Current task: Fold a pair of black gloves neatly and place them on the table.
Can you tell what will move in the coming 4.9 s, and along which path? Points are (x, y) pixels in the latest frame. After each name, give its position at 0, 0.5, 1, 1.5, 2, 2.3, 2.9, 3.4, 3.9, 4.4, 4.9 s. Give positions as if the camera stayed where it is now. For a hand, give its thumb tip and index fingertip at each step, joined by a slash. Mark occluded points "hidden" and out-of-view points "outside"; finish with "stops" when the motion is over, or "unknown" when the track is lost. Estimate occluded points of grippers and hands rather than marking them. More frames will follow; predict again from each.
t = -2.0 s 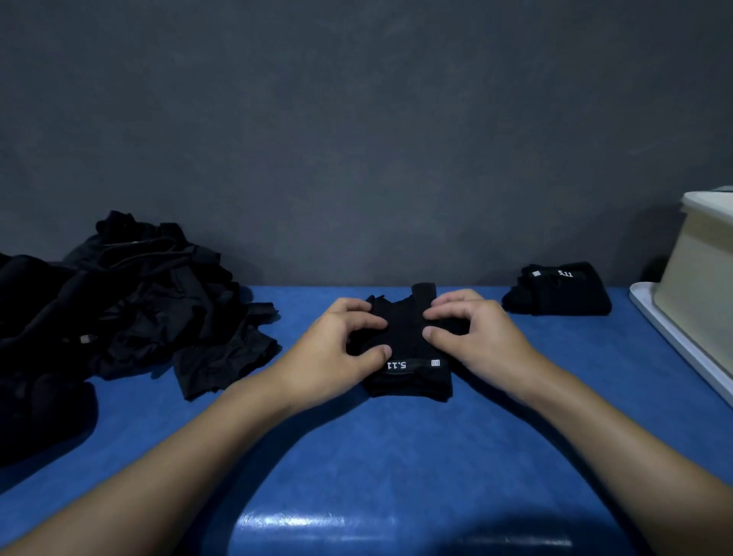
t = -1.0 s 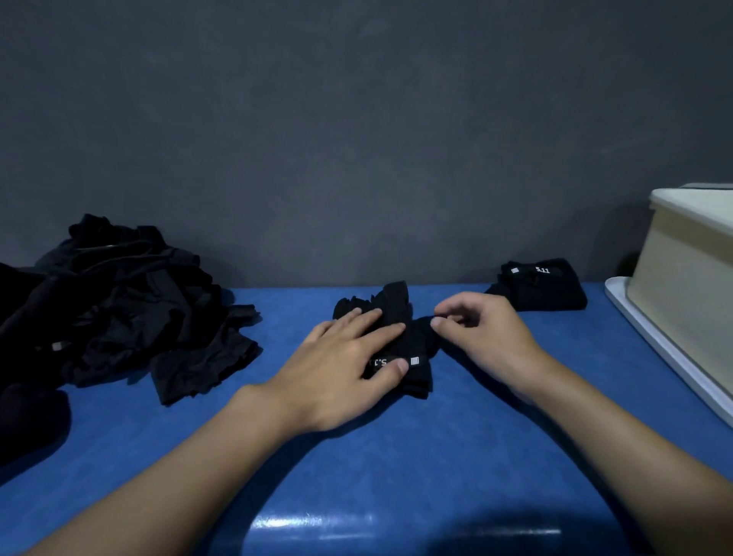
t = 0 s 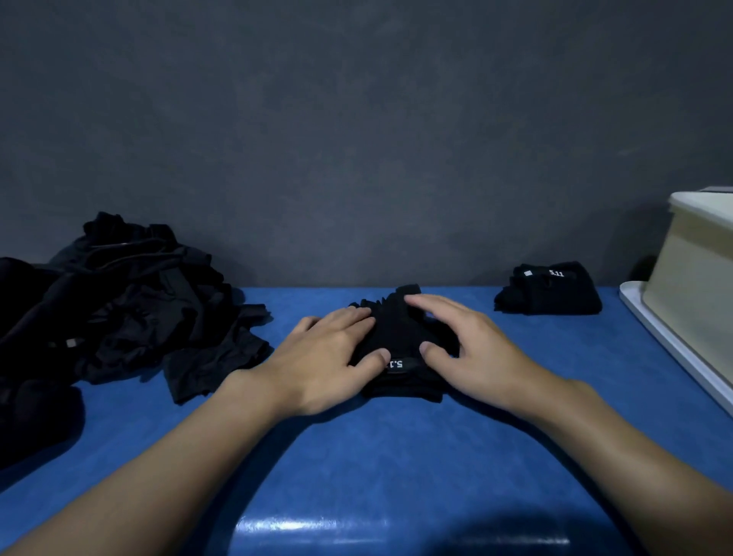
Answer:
left hand: (385, 351)/(376, 312) (387, 356)/(373, 316) (387, 359)/(374, 316) (381, 353)/(372, 319) (382, 392)/(398, 345) (381, 369)/(396, 350) (377, 360)/(385, 333) (368, 323)/(364, 328) (377, 350)/(375, 312) (372, 342)/(373, 316) (370, 356)/(378, 317)
right hand: (418, 341)/(404, 297) (408, 352)/(405, 310) (415, 369)/(398, 328) (419, 383)/(400, 341) (419, 394)/(401, 340) (427, 400)/(402, 337) (424, 345)/(412, 347) (413, 329)/(412, 329) (405, 318)/(413, 333) (398, 344)/(390, 315) (397, 356)/(391, 318)

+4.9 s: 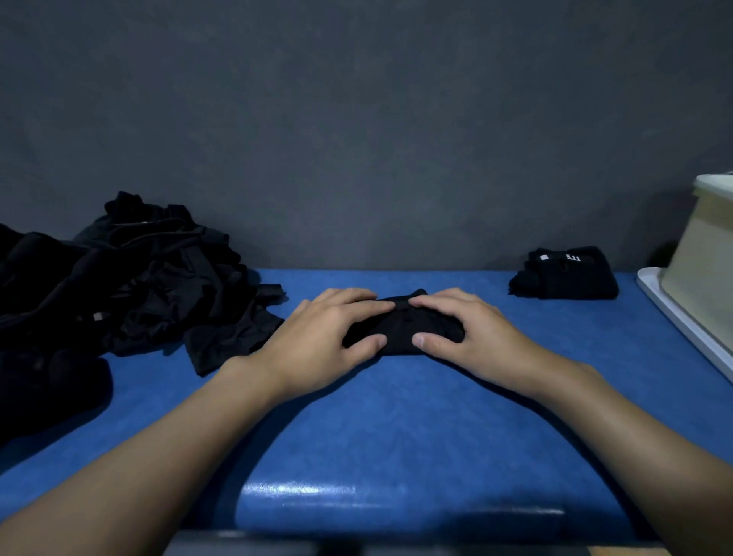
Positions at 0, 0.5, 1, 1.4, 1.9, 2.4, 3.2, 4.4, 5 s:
stacked pair of black 5.11 gloves: (401, 324) (400, 326) (402, 326) (426, 330) (554, 343) (602, 326) (602, 319) (603, 313) (600, 319)
left hand: (386, 335)/(393, 298) (381, 338)/(381, 306) (381, 338)/(380, 307) (408, 346)/(403, 312) (545, 357)/(536, 319) (602, 331)/(583, 302) (603, 328)/(574, 300) (598, 322)/(572, 289) (522, 305)/(498, 277)
right hand: (412, 335)/(406, 299) (415, 342)/(407, 299) (421, 341)/(413, 303) (443, 349)/(438, 308) (569, 352)/(561, 320) (615, 327)/(618, 294) (612, 328)/(619, 288) (614, 320)/(627, 280) (561, 328)/(568, 288)

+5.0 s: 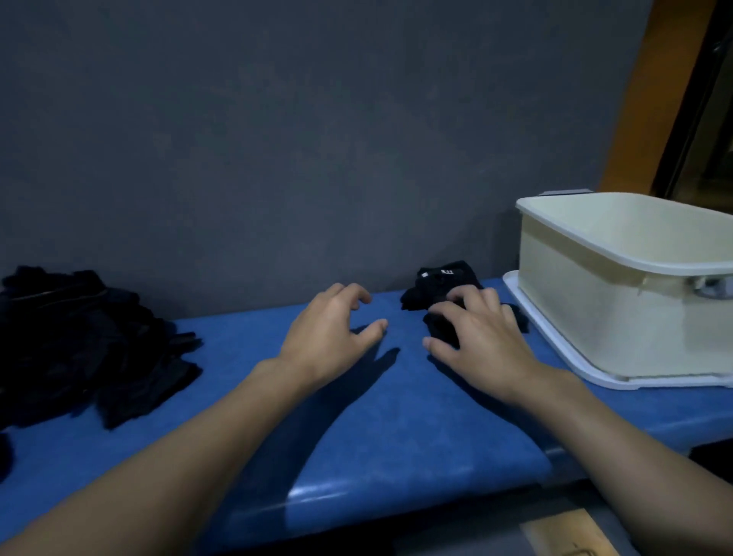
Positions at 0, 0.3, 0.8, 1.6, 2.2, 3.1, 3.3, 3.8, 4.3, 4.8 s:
black fingerless glove, plain side up: (147, 387) (147, 387) (147, 387) (192, 386) (292, 372) (235, 358) (243, 352) (233, 348) (230, 361) (201, 372)
black fingerless glove, plain side up: hidden hidden hidden (144, 358) (234, 353) (199, 371) (186, 377) (87, 398) stops
left hand: (386, 318)/(370, 298) (241, 338)/(232, 329) (102, 396)/(102, 390) (143, 377)/(160, 360) (241, 372)/(255, 350) (172, 368)/(216, 337) (157, 372)/(203, 354) (231, 372)/(255, 355) (252, 366)/(273, 358) (267, 387)/(270, 347)
right hand: (420, 332)/(427, 299) (309, 363)/(314, 333) (151, 391)/(156, 365) (212, 361)/(222, 366) (331, 339)/(318, 333) (257, 376)/(259, 356) (295, 351)/(286, 352) (279, 363)/(281, 356) (274, 353)/(301, 368) (285, 378)/(290, 335)

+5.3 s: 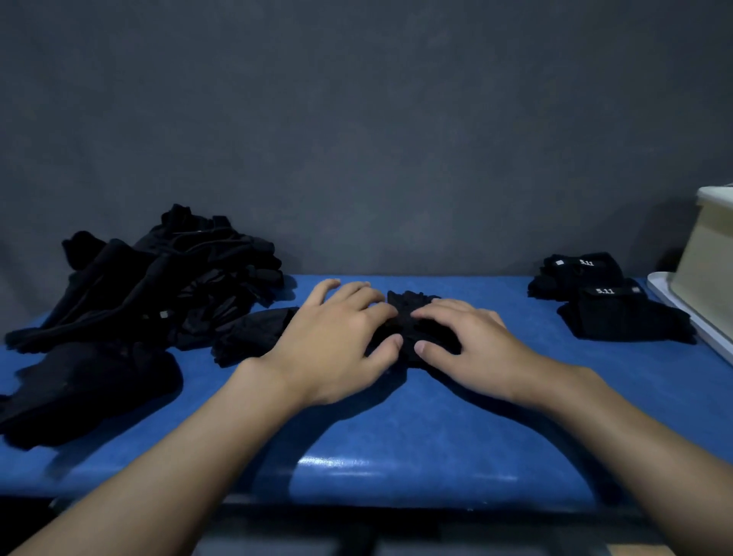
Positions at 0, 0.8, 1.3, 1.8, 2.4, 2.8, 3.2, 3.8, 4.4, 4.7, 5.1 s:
black fingerless glove, plain side up: (410, 327) (410, 327) (410, 327) (410, 327) (410, 327) (410, 327) (410, 327) (440, 308) (459, 318) stops
black fingerless glove, plain side up: (254, 335) (292, 333) (305, 327) (302, 320) (266, 382) (296, 372) (307, 350) (349, 324) (337, 319) (301, 334) (301, 334)
black fingerless glove with 5.11 label: (92, 387) (92, 387) (92, 387) (92, 387) (92, 387) (92, 387) (92, 387) (92, 387) (92, 387) (92, 387) (147, 376)
left hand: (401, 333)/(396, 312) (291, 338)/(291, 317) (312, 325)/(318, 311) (272, 306)/(277, 293) (231, 281)/(262, 283) (310, 355)/(311, 349) (329, 360)/(327, 331) (364, 329)/(366, 307) (339, 340)/(339, 311) (295, 323)/(298, 306) (99, 369)/(126, 342)
right hand: (414, 339)/(406, 307) (334, 364)/(321, 330) (319, 333)/(326, 329) (340, 296)/(350, 303) (308, 357)/(298, 338) (326, 369)/(316, 360) (365, 347)/(364, 315) (384, 330)/(385, 294) (360, 333)/(362, 312) (310, 337)/(304, 315) (136, 415)/(123, 389)

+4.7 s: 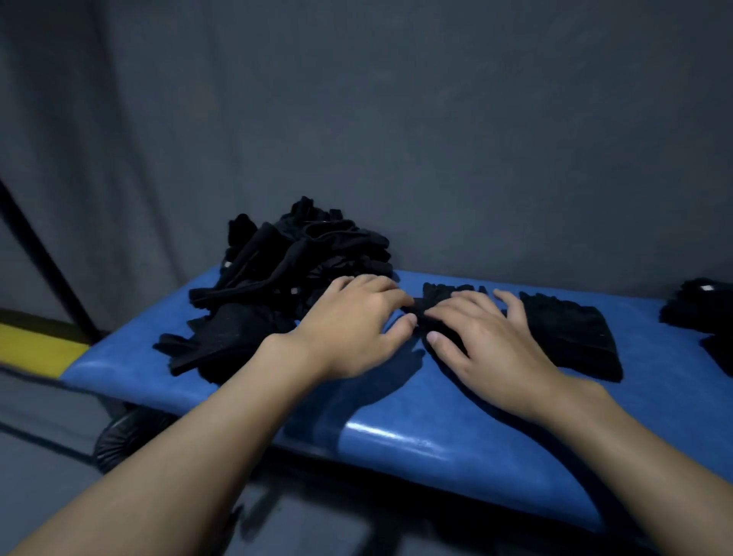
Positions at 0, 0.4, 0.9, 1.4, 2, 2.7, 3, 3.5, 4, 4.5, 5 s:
black fingerless glove with 5.11 label: (233, 338) (265, 345) (249, 331) (319, 315) (452, 297) (466, 287) (456, 288) (453, 293) (456, 304) (456, 306) (454, 312)
left hand: (416, 313)/(414, 298) (270, 327)/(281, 308) (218, 320)/(230, 301) (308, 282)/(311, 261) (434, 310)/(427, 247) (435, 274)/(420, 225) (430, 272)/(428, 275) (426, 279)/(438, 257) (427, 297)/(432, 286) (435, 304)/(436, 286) (440, 316)/(440, 296)
right hand: (429, 328)/(419, 307) (289, 370)/(276, 348) (278, 348)/(277, 313) (348, 312)/(326, 308) (466, 279)/(471, 251) (479, 288)/(485, 242) (473, 291)/(477, 248) (467, 298)/(475, 270) (486, 292)/(478, 300) (483, 298)/(481, 303) (467, 323)/(469, 330)

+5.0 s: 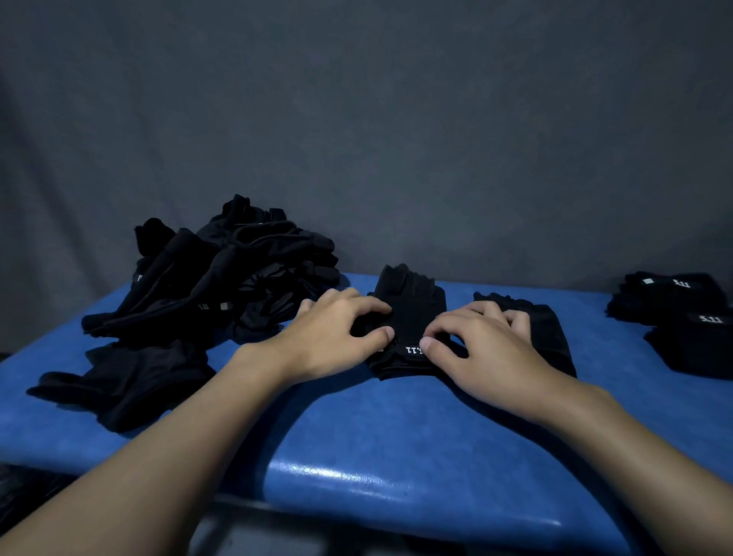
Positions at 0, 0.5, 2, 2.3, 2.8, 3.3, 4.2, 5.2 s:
black fingerless glove, plain side up: (407, 371) (407, 371) (407, 371) (407, 371) (407, 371) (407, 371) (421, 362) (422, 337)
black fingerless glove with 5.11 label: (408, 320) (403, 326) (395, 315) (395, 313) (396, 308) (399, 316) (409, 322) (410, 317)
left hand: (392, 326)/(392, 302) (388, 335)/(382, 297) (346, 297)/(354, 299) (366, 329)/(371, 310) (353, 300)/(361, 303) (379, 318)/(385, 290) (402, 339)/(387, 301) (421, 365)/(412, 345)
right hand: (420, 334)/(423, 340) (418, 329)/(419, 305) (412, 323)/(402, 314) (410, 335)/(399, 322) (409, 335)/(399, 319) (416, 325)/(409, 310) (434, 329)/(423, 320) (431, 341)/(416, 344)

